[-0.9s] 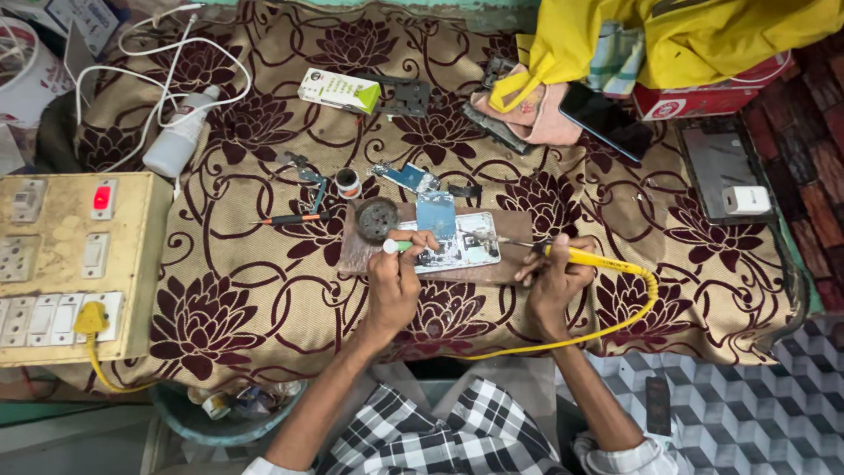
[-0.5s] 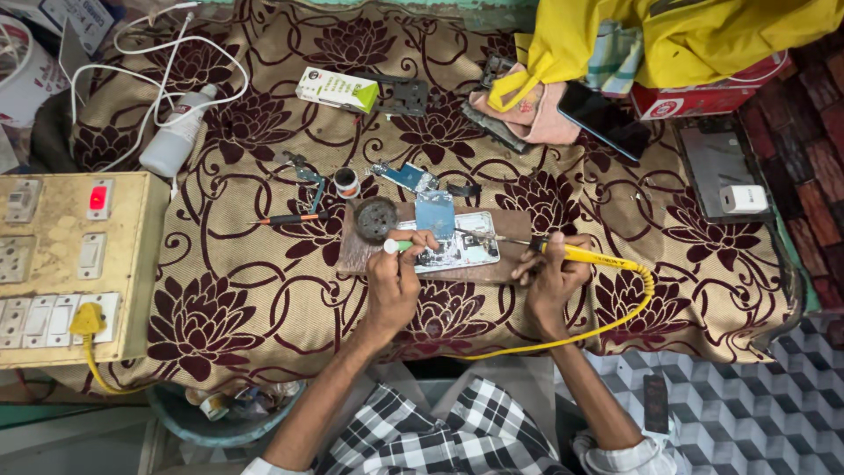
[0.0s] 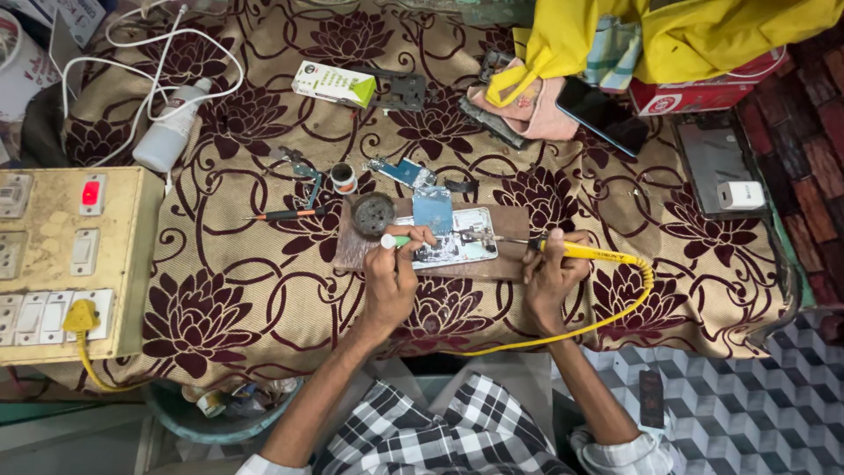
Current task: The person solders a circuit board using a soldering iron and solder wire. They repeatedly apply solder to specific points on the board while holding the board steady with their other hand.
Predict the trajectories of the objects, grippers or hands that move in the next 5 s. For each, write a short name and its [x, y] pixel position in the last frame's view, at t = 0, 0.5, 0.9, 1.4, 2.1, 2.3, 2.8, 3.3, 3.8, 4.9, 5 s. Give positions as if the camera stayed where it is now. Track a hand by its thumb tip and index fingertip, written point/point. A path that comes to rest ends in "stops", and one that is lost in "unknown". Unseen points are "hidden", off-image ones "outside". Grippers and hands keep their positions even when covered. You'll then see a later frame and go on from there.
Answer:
yellow soldering iron: [562, 248] [562, 247] [567, 246] [561, 248] [560, 248] [565, 250] [567, 248] [567, 252] [563, 274] [552, 256] [544, 261]
right hand: [560, 232]/[552, 245] [558, 232]/[554, 246] [563, 230]/[556, 242] [555, 232]/[550, 242] [556, 233]/[551, 243] [562, 234]/[555, 245] [560, 232]/[558, 243] [558, 248]/[562, 236] [562, 261]/[553, 265] [540, 234]/[541, 258] [535, 241]/[535, 261]

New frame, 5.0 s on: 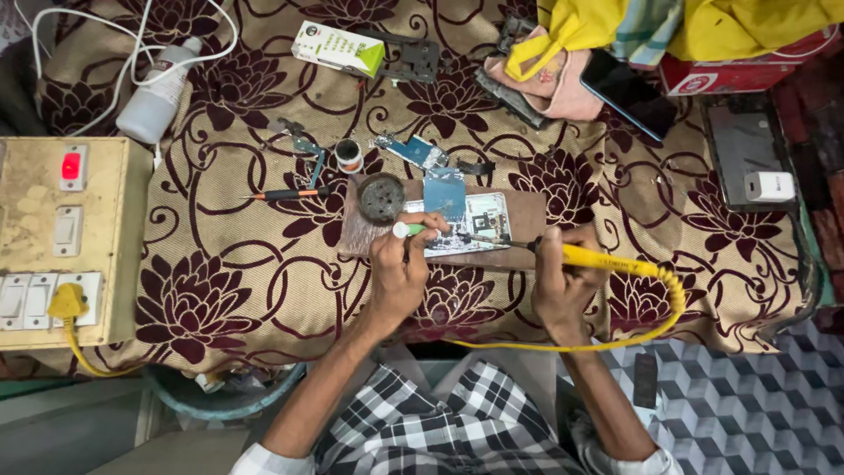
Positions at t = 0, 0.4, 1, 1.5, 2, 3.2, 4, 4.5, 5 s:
yellow soldering iron: [564, 252] [582, 268] [576, 269] [570, 261] [582, 257] [587, 237] [589, 242] [590, 244] [583, 250]
right hand: [556, 230]/[554, 251] [583, 248]/[574, 260] [582, 249]/[575, 264] [561, 235]/[564, 262] [581, 236]/[567, 251] [591, 221]/[576, 238] [593, 224]/[576, 241] [591, 225]/[579, 242] [585, 229]/[572, 244]

